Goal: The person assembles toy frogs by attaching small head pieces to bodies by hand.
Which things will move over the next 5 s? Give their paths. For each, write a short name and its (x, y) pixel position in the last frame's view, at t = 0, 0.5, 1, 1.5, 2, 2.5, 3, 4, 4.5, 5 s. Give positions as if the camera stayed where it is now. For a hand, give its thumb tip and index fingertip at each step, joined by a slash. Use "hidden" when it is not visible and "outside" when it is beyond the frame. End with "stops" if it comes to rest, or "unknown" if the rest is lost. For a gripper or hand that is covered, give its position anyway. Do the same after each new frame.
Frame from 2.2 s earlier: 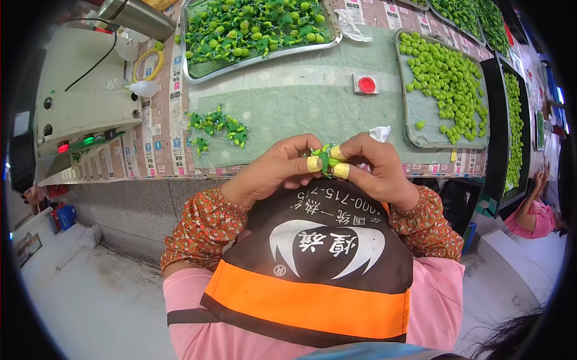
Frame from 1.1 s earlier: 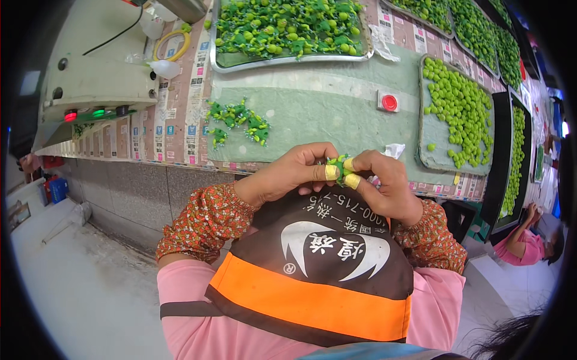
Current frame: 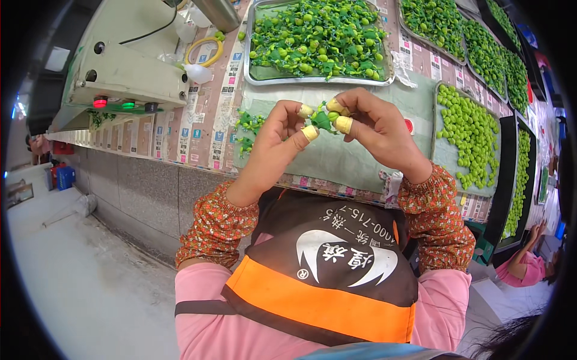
green toy frog: (323, 119) (323, 135) (326, 151) hidden hidden hidden hidden hidden hidden hidden
left hand: (314, 130)/(309, 111) (317, 143)/(318, 137) (322, 156)/(323, 152) (246, 115)/(245, 104) (261, 126)/(259, 114) (313, 141)/(314, 126) (311, 143)/(316, 125) (305, 147)/(317, 125) (285, 128)/(296, 101) (344, 155)/(358, 129)
right hand: (344, 122)/(334, 105) (338, 138)/(329, 121) (339, 152)/(334, 142) (366, 54)/(369, 29) (447, 139)/(449, 121) (445, 179)/(447, 170) (442, 168)/(446, 157) (441, 167)/(445, 155) (437, 163)/(441, 152) (448, 162)/(451, 150)

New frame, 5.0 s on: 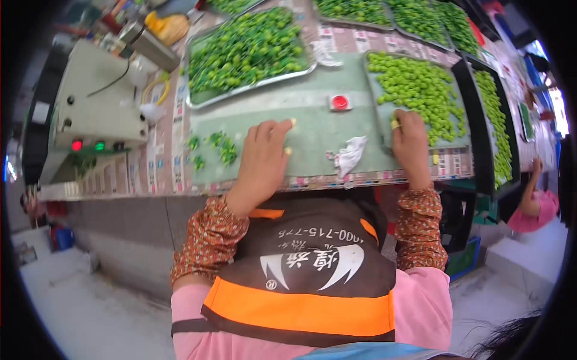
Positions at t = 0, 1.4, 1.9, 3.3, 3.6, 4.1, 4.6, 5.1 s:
dark green toy frog body: hidden (265, 145) (284, 148) (284, 148) (291, 151) (299, 162) (301, 167) (304, 177)
light green frog head piece: hidden (394, 116) (353, 109) (338, 106) (313, 149) (307, 167) (310, 163) (312, 176)
left hand: (284, 152)/(288, 123) (262, 153)/(261, 139) (276, 157)/(274, 143) (285, 151)/(286, 144) (290, 154)/(288, 151) (298, 168)/(291, 160) (295, 175)/(291, 155) (297, 177)/(301, 176)
right hand: (400, 126)/(398, 113) (397, 121)/(395, 112) (361, 113)/(355, 102) (351, 109)/(339, 100) (323, 154)/(315, 141) (322, 170)/(309, 159) (315, 168)/(311, 157) (319, 180)/(316, 168)

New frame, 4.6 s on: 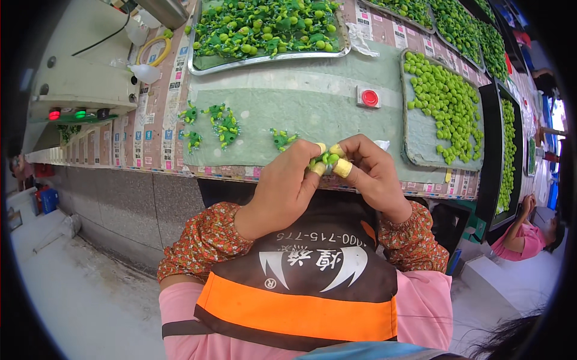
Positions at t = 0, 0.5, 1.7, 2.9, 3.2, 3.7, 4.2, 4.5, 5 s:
dark green toy frog body: (322, 161) (323, 174) hidden hidden hidden hidden hidden hidden hidden
light green frog head piece: (333, 159) (333, 174) hidden hidden hidden hidden hidden hidden hidden
dark green toy frog body: (283, 139) (283, 139) (283, 139) (287, 131) (297, 139) (294, 144) (300, 140) (309, 145) (315, 157)
light green frog head piece: hidden hidden hidden hidden (415, 117) (373, 99) (374, 102) (336, 148) (325, 165)
left hand: (313, 169)/(313, 147) (315, 173)/(318, 171) (248, 128)/(249, 121) (288, 137)/(294, 123) (295, 137)/(302, 128) (291, 145)/(294, 139) (299, 140)/(296, 137) (307, 150)/(304, 142) (311, 161)/(305, 151)
right hand: (337, 166)/(334, 151) (339, 180)/(338, 165) (336, 46)/(333, 26) (433, 122)/(432, 109) (417, 123)/(420, 110) (386, 108)/(377, 94) (387, 110)/(377, 97) (343, 156)/(340, 143) (336, 168)/(331, 156)

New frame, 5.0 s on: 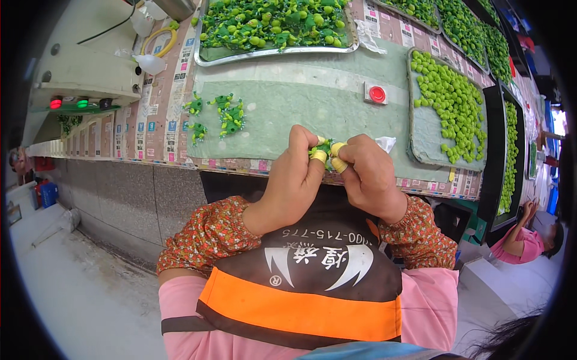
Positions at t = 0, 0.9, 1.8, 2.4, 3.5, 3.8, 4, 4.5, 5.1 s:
dark green toy frog body: (323, 151) (329, 168) hidden hidden hidden hidden hidden hidden hidden
light green frog head piece: (333, 159) (338, 170) hidden hidden hidden hidden hidden hidden hidden
dark green toy frog body: (223, 102) (223, 102) hidden hidden (294, 125) (300, 131) (300, 133) (302, 135) (314, 141)
light green frog head piece: hidden hidden hidden hidden (429, 104) (399, 106) (389, 99) (377, 97) (336, 148)
left hand: (319, 156)/(313, 145) (324, 165)/(326, 167) (215, 105)/(218, 95) (218, 106)/(212, 93) (288, 129)/(291, 114) (299, 133)/(303, 123) (298, 136)/(301, 127) (301, 142)/(300, 131) (312, 146)/(309, 136)
right hand: (344, 163)/(339, 150) (343, 178)/(343, 162) (299, 21)/(298, 4) (413, 106)/(413, 85) (432, 109)/(431, 96) (405, 113)/(404, 99) (399, 107)/(395, 95) (392, 102)/(381, 90) (347, 157)/(342, 143)

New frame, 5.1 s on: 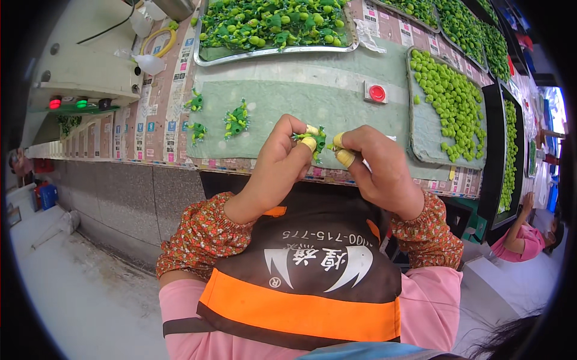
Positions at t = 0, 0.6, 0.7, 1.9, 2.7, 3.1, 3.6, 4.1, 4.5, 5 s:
dark green toy frog body: (314, 140) (318, 149) (321, 149) (322, 170) hidden hidden hidden hidden hidden hidden
light green frog head piece: (336, 148) (329, 157) (331, 152) (330, 171) hidden hidden hidden hidden hidden hidden
dark green toy frog body: (195, 103) (195, 103) (195, 103) (195, 103) (195, 103) (188, 90) (259, 122) (275, 127) (284, 134) (310, 142)
light green frog head piece: hidden hidden hidden hidden hidden hidden hidden hidden (425, 113) (401, 103)
left hand: (312, 145)/(309, 136) (313, 156)/(306, 146) (312, 156)/(307, 145) (317, 169)/(319, 170) (196, 108)/(188, 95) (188, 98)/(182, 82) (261, 129)/(256, 109) (276, 134)/(279, 113) (283, 142)/(287, 126) (313, 147)/(315, 135)
right hand: (347, 156)/(342, 142) (336, 161)/(337, 151) (335, 158)/(338, 144) (334, 176)/(333, 168) (374, 63)/(372, 33) (435, 109)/(435, 102) (422, 111)/(424, 103) (430, 126)/(432, 112) (427, 120)/(429, 108) (407, 111)/(405, 97)

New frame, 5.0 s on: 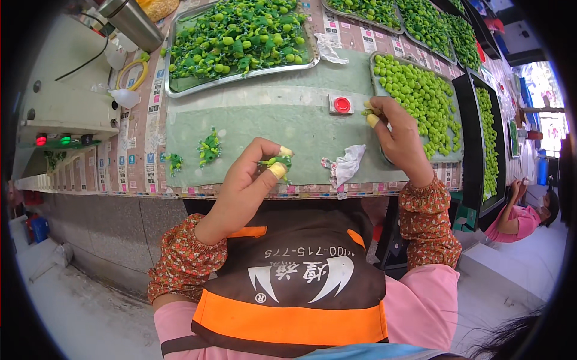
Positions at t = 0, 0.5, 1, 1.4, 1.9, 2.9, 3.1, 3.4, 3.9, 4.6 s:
dark green toy frog body: (279, 163) (272, 163) (281, 156) (291, 165) (293, 171) (295, 185) (293, 180) (269, 111) hidden hidden
light green frog head piece: (368, 112) (345, 106) (320, 145) (303, 172) (304, 168) (304, 187) (304, 180) (283, 105) hidden hidden
left hand: (282, 168)/(284, 156) (275, 167)/(276, 157) (282, 159)/(280, 154) (289, 170)/(283, 160) (286, 178)/(282, 162) (293, 189)/(295, 185) (291, 183)/(293, 178) (242, 151)/(237, 132) (252, 164)/(254, 151) (255, 172)/(263, 161)
right hand: (375, 118)/(372, 104) (359, 111)/(348, 101) (328, 152)/(324, 136) (317, 176)/(309, 166) (310, 176)/(307, 162) (309, 191)/(309, 185) (308, 185)/(308, 177) (286, 112)/(288, 98) (267, 38)/(264, 20) (431, 56)/(438, 52)

